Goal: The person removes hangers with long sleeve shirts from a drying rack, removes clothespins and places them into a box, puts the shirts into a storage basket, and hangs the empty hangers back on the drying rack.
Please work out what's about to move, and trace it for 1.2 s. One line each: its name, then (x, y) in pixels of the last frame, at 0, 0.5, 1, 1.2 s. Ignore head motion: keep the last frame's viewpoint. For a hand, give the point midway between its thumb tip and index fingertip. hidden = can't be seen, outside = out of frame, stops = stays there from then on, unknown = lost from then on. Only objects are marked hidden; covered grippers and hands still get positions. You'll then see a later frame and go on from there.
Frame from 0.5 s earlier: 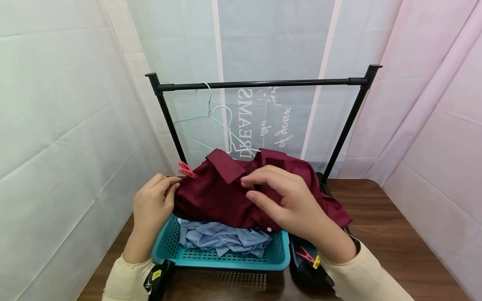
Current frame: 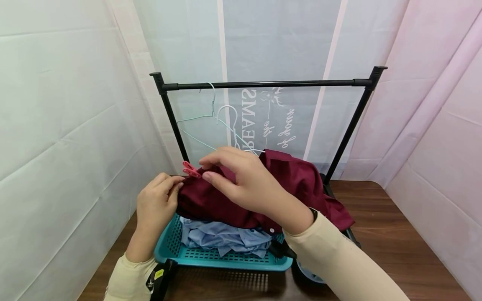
right hand: (203, 173) (182, 161) (183, 165) (187, 171)

